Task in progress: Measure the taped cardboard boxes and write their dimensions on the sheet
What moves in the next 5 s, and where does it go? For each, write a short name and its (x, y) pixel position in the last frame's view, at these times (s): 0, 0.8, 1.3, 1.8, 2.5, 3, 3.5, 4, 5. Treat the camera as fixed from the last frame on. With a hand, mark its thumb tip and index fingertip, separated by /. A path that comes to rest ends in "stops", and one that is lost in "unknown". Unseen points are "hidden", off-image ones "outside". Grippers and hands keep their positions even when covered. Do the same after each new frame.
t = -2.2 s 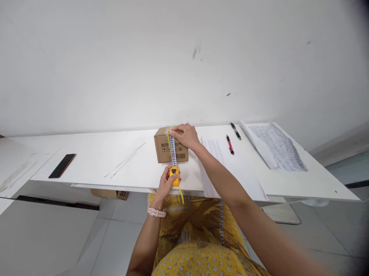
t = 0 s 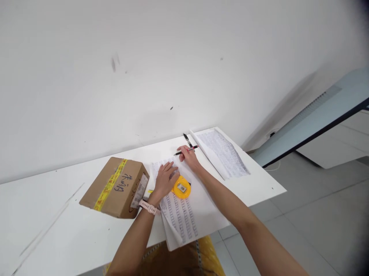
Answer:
red pen: (186, 150) (186, 150) (186, 152) (186, 152) (186, 151) (187, 151) (186, 151) (186, 151) (187, 161)
right hand: (181, 146)/(177, 151) (178, 154)/(182, 157) (178, 155)/(182, 157) (178, 155)/(182, 158) (178, 155)/(183, 157) (179, 155)/(183, 157) (179, 155)/(183, 157) (180, 155)/(184, 156) (186, 157)/(180, 156)

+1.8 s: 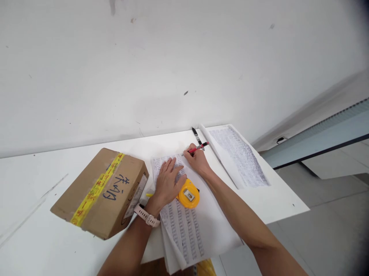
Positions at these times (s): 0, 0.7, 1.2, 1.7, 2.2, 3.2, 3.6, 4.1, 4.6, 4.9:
yellow tape measure: (189, 195) (189, 195) (189, 195) (189, 195) (189, 195) (189, 195) (193, 197) outside hidden outside
red pen: (195, 150) (197, 149) (197, 148) (196, 149) (197, 148) (196, 160) (181, 168) stops
right hand: (184, 152)/(189, 155) (185, 152)/(190, 155) (185, 152)/(190, 154) (186, 152)/(190, 154) (187, 151)/(191, 154) (193, 155)/(186, 153) (197, 153)/(185, 145) (174, 259)/(169, 243) (117, 148)/(140, 159) (111, 154)/(124, 160)

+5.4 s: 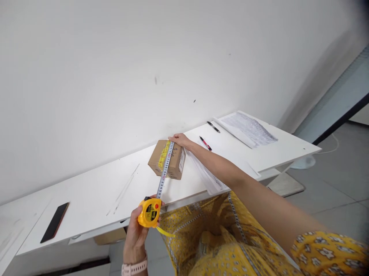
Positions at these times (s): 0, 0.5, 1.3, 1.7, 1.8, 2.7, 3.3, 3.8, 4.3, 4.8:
cardboard box with yellow tape: (167, 159) (167, 159) (167, 159) (167, 159) (167, 159) (167, 159) (167, 159) (168, 158) (169, 159) (169, 170)
yellow tape measure: (150, 212) (144, 221) (142, 158) (145, 159) (145, 159) (138, 159) (138, 159) (140, 167) (144, 167) (137, 166)
left hand: (144, 204)/(155, 198) (138, 220)/(149, 200) (135, 149)/(141, 154) (146, 160)/(145, 158) (145, 160)/(144, 158) (137, 158)/(137, 157) (136, 159)/(137, 157) (138, 166)/(142, 163) (142, 167)/(148, 164) (136, 167)/(135, 161)
right hand: (168, 138)/(172, 142) (176, 132)/(181, 140) (172, 160)/(177, 163) (173, 161)/(177, 162) (173, 161)/(177, 162) (172, 162)/(177, 163) (175, 159)/(177, 163) (175, 174)/(177, 158) (178, 163)/(179, 153) (170, 151)/(166, 153)

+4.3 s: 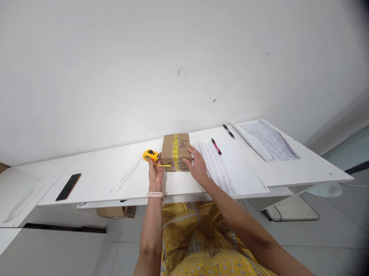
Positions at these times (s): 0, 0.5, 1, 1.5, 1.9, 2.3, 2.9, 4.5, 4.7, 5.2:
cardboard box with yellow tape: (176, 153) (175, 163) (175, 167) (174, 162) (174, 161) (174, 158) (173, 156) (165, 162) stops
yellow tape measure: (150, 156) (145, 152) (152, 152) (161, 170) (171, 173) (174, 168) (182, 196) (166, 212) (189, 197) (218, 161)
red pen: (216, 146) (216, 146) (216, 146) (216, 146) (216, 146) (216, 146) (216, 146) (216, 146) (216, 146) (221, 138)
left hand: (149, 155)/(155, 153) (145, 152)/(144, 148) (157, 151)/(150, 153) (168, 165)/(155, 160) (176, 175)/(168, 159) (176, 172)/(172, 159) (187, 195)/(178, 182) (181, 209)/(161, 198) (199, 196)/(188, 181) (219, 164)/(222, 152)
right hand: (184, 158)/(187, 149) (179, 144)/(174, 145) (166, 150)/(165, 145) (170, 140)/(170, 146) (169, 140)/(169, 144) (169, 140)/(172, 145) (169, 137)/(169, 142) (169, 173)/(165, 169) (204, 157)/(200, 154) (212, 143)/(211, 138)

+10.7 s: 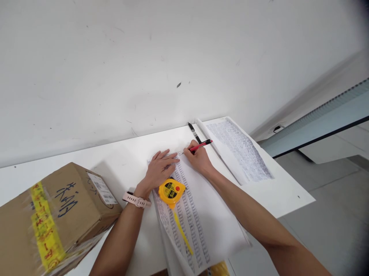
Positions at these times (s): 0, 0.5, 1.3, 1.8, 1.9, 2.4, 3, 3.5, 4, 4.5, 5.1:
cardboard box with yellow tape: (54, 220) (54, 220) (54, 220) (54, 220) (54, 220) (54, 220) (54, 220) (67, 266) hidden hidden hidden
yellow tape measure: (171, 191) (171, 191) (173, 187) (172, 227) (171, 228) (168, 228) outside outside outside outside hidden
red pen: (197, 146) (199, 146) (187, 158) (186, 159) (186, 159) (188, 161) (197, 199) stops
left hand: (174, 165)/(180, 162) (174, 165)/(180, 162) (183, 195)/(180, 174) (183, 238)/(181, 220) (182, 239)/(180, 221) (187, 244)/(172, 219) unknown
right hand: (185, 150)/(190, 153) (186, 148)/(191, 152) (191, 149)/(180, 145) (191, 150)/(181, 148) (191, 150)/(180, 148) (194, 151)/(183, 148) outside/(141, 260) outside/(108, 239) unknown

